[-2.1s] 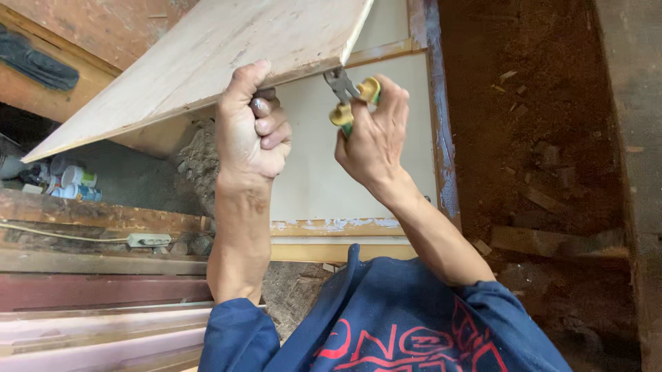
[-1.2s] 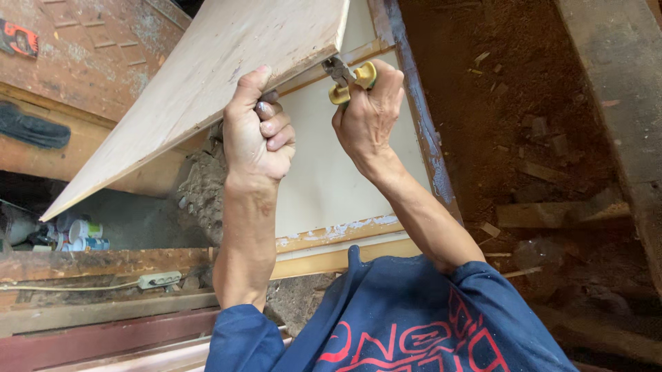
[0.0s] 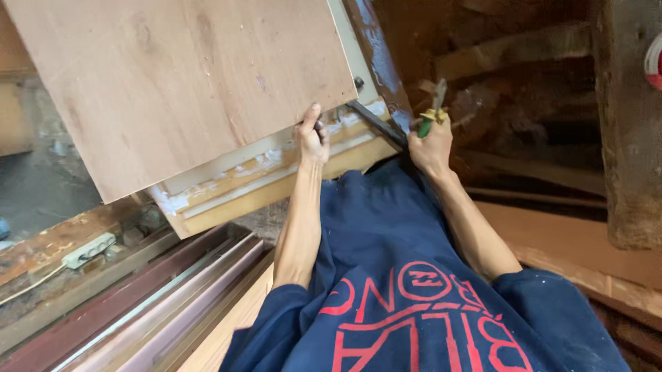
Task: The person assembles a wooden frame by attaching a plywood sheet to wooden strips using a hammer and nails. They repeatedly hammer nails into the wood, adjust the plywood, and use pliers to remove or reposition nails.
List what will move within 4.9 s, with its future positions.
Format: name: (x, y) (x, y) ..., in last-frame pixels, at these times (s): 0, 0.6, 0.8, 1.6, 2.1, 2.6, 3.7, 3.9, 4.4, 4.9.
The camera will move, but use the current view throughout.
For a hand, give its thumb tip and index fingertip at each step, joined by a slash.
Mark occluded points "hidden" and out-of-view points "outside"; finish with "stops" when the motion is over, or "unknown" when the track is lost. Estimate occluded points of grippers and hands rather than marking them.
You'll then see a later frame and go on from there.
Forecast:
plywood sheet: (186, 72) (209, 99) (214, 105) (248, 119) stops
pliers with yellow-green handles: (433, 112) (411, 133) (458, 148) (484, 159) (495, 143) hidden hidden hidden hidden hidden
claw hammer: (378, 122) (378, 125) (418, 132) (458, 138) (439, 122) (429, 133) (425, 148) (435, 130) (444, 131) (437, 127)
left hand: (316, 105)/(314, 113) (327, 108)/(331, 114) (333, 112)/(338, 125) (429, 158)/(421, 163) (458, 130)/(447, 142) (445, 145)/(431, 159) (381, 138)/(383, 120) (381, 136)/(382, 119) (379, 139)/(383, 122) (365, 139)/(373, 118)
right hand: (413, 128)/(416, 121) (402, 157)/(413, 143) (444, 167)/(457, 157) (458, 179)/(464, 180) (466, 153)/(464, 158) (426, 139)/(423, 139) (422, 151)/(425, 135) (433, 143)/(432, 128) (439, 146)/(443, 129) (423, 124)/(433, 122)

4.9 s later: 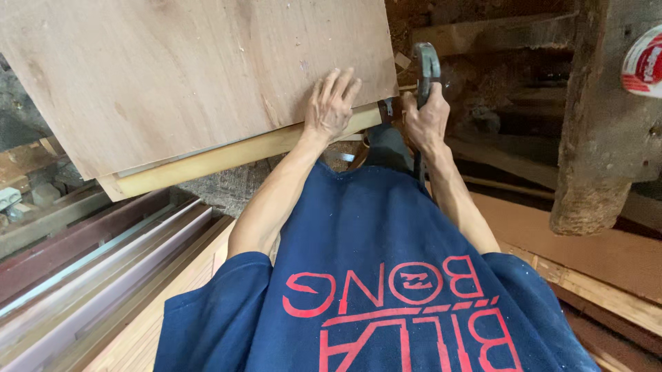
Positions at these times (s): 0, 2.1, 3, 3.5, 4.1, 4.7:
plywood sheet: (202, 67) hidden (255, 79) (175, 72) (152, 0) (152, 0)
claw hammer: (425, 98) hidden hidden (255, 86) (268, 81) (268, 81)
red and white can of nails: (644, 64) hidden hidden hidden outside (100, 53)

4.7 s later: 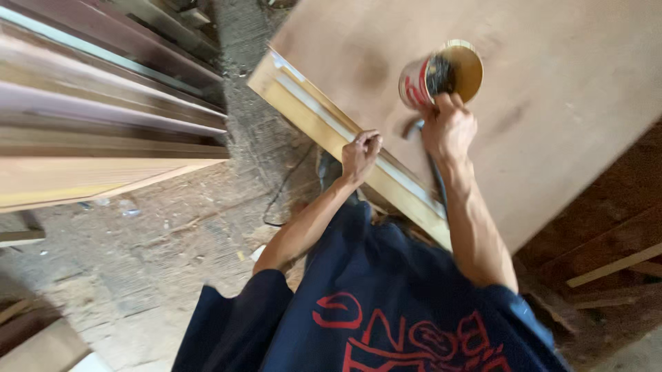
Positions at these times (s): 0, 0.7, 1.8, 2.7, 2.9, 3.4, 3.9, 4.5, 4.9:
plywood sheet: (486, 93) (426, 67) (461, 44) outside stops
claw hammer: (432, 165) (432, 165) (432, 165) (432, 165) (432, 165) (432, 165) (435, 170) (332, 128) (232, 84)
red and white can of nails: (442, 77) (382, 44) stops
small nails: hidden hidden hidden (366, 51) (355, 89) (315, 106) hidden hidden hidden
left hand: (379, 135)/(378, 130) (285, 40)/(280, 36) (286, 41)/(271, 26) (359, 59)/(362, 53) (354, 89)/(354, 91) (309, 100)/(311, 99) (306, 69)/(308, 70) (301, 55)/(300, 64) (304, 60)/(301, 64)
right hand: (422, 103)/(433, 110) (383, 55)/(388, 54) (381, 36)/(385, 32) (375, 44)/(382, 42) (370, 82)/(375, 83) (326, 121)/(325, 123) (429, 184)/(460, 179) (320, 121)/(323, 128) (230, 79)/(236, 84)

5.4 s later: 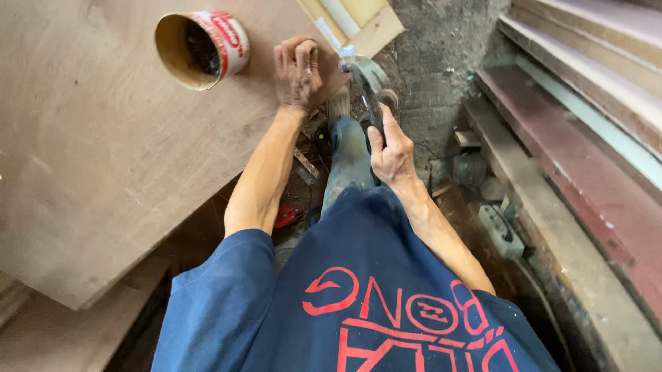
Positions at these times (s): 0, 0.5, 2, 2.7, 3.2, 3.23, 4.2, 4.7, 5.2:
plywood sheet: (114, 124) (114, 124) (114, 124) (114, 124) (72, 255) (73, 257) (105, 259) (104, 229) (55, 257)
claw hammer: (374, 112) (360, 114) (113, 281) (90, 285) (94, 298) (94, 297) (104, 295) (113, 284) (151, 252)
left hand: (315, 48)/(313, 45) (309, 96)/(306, 90) (150, 310)/(154, 305) (106, 297)/(112, 295) (84, 291)/(88, 292) (83, 291)/(88, 292) (94, 289)/(94, 291) (86, 296)/(89, 300) (82, 300)/(84, 302)
right hand: (373, 126)/(382, 102) (350, 137)/(353, 114) (112, 303)/(108, 292) (87, 302)/(90, 296) (88, 312)/(90, 307) (89, 311)/(91, 306) (96, 308)/(97, 304) (100, 300)/(106, 294) (130, 260)/(145, 260)

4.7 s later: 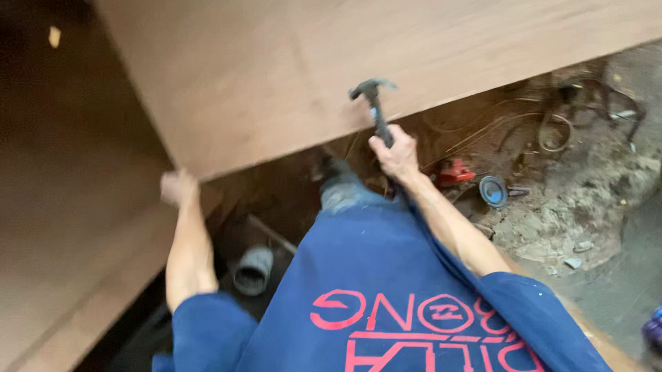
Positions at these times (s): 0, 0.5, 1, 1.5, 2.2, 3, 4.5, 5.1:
plywood sheet: (331, 57) (286, 37) (282, 88) outside outside outside outside outside
claw hammer: (382, 126) (437, 110) (441, 115) (434, 115) (525, 123) outside outside outside
left hand: (184, 170)/(182, 180) (184, 170)/(182, 177) (270, 156)/(265, 163) (270, 154)/(264, 157) (340, 122)/(331, 126) outside outside outside
right hand: (372, 139)/(380, 134) (425, 99)/(438, 113) (426, 101)/(431, 108) (418, 104)/(422, 112) (522, 112)/(517, 123) outside outside outside

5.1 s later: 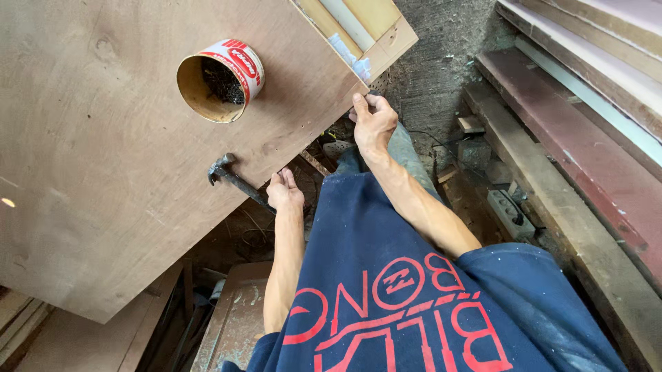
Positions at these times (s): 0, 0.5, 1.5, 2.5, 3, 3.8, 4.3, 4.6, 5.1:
plywood sheet: (134, 134) (136, 146) (146, 151) (105, 140) stops
claw hammer: (241, 185) (241, 185) (241, 185) (235, 181) (313, 203) (432, 105) (484, 80) (501, 65) (435, 105)
left hand: (273, 176)/(278, 171) (274, 173)/(279, 171) (279, 168)/(281, 167) (263, 246)/(263, 239) (262, 209)/(261, 206) (340, 61)/(340, 59) stops
right hand: (356, 95)/(359, 97) (361, 94)/(363, 96) (364, 89)/(365, 93) (237, 205)/(232, 185) (317, 213)/(319, 200) (440, 91)/(439, 74) (481, 19)/(474, 10) (449, 13)/(445, 13) (446, 84)/(449, 72)

